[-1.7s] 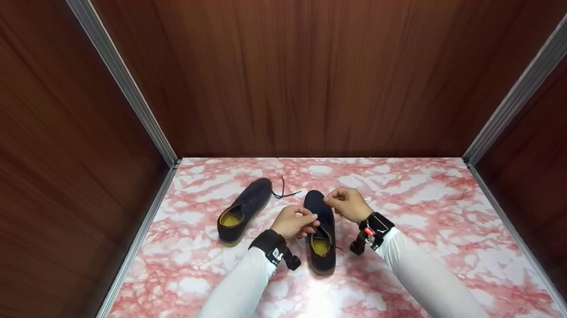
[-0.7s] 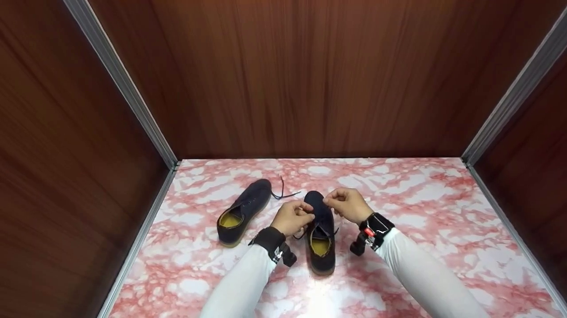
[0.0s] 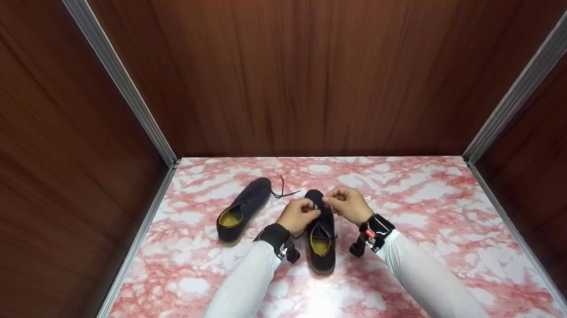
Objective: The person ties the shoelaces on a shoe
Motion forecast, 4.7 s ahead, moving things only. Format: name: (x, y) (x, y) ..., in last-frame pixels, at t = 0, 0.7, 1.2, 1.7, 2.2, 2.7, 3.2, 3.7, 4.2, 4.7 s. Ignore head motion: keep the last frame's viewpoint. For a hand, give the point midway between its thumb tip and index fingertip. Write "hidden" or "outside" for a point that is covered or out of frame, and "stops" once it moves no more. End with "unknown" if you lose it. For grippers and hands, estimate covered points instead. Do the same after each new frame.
right hand: (328, 198) (327, 225) (328, 215) stops

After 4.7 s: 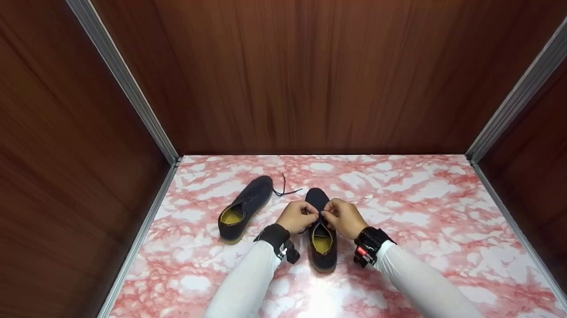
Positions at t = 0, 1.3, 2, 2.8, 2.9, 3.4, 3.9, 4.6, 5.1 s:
left hand: (322, 213) (321, 212) (322, 214) (321, 215) (321, 215) (322, 215) (316, 202) (324, 211) (321, 211)

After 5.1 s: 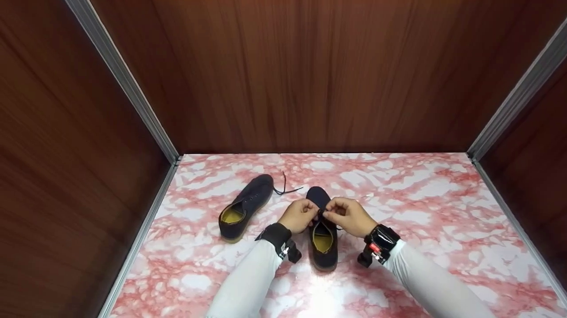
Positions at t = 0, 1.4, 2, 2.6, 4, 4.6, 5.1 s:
left hand: (322, 209) (310, 207) (313, 208) (313, 211) (313, 212) (316, 209) (309, 208)
right hand: (329, 212) (342, 210) (348, 206) (344, 208) (343, 219) (349, 207) (358, 206)

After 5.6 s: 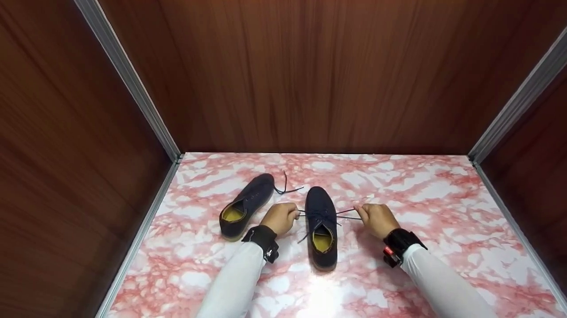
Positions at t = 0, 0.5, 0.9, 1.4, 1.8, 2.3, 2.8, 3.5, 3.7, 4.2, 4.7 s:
navy lace-up shoe with yellow insole: (322, 229) (321, 229) (321, 229) (322, 228) (321, 228) (332, 214) (341, 188) (342, 176) stops
left hand: (302, 212) (303, 214) (306, 213) (313, 231) (318, 241) (330, 220) (339, 198) (338, 201) (331, 203) (311, 205) (254, 190)
right hand: (366, 211) (365, 211) (359, 199) (335, 239) (331, 249) (343, 228) (354, 199) (354, 186) (352, 184) (351, 185) (317, 190)

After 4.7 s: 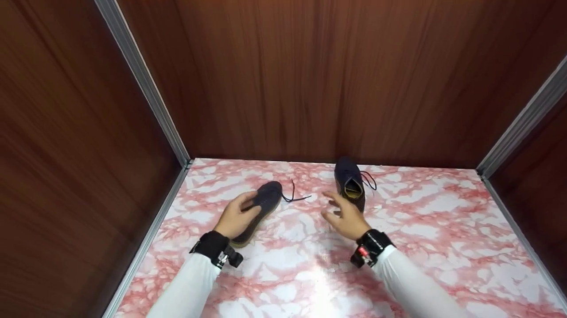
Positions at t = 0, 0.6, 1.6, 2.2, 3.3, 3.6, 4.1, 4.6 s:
navy lace-up shoe with yellow insole: (260, 212) (254, 213) (284, 221) (310, 231) (316, 239) stops
left hand: (264, 197) (241, 205) (281, 224) (307, 235) (315, 231) (317, 227) (311, 228) (309, 225)
right hand: (326, 199) (287, 217) (300, 221) (325, 226) (328, 225) (329, 226) (331, 227) (332, 221)

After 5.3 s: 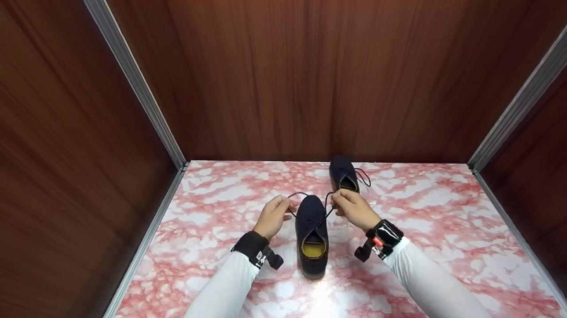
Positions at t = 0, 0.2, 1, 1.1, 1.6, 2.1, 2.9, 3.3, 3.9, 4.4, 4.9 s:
left hand: (296, 200) (294, 196) (298, 190) (301, 190) (311, 188) (333, 197) (326, 209) (325, 210) (324, 208) (322, 206) (320, 200)
right hand: (336, 197) (339, 194) (344, 186) (344, 186) (347, 183) (349, 179) (335, 178) (319, 178) (331, 213) (335, 216) (348, 215)

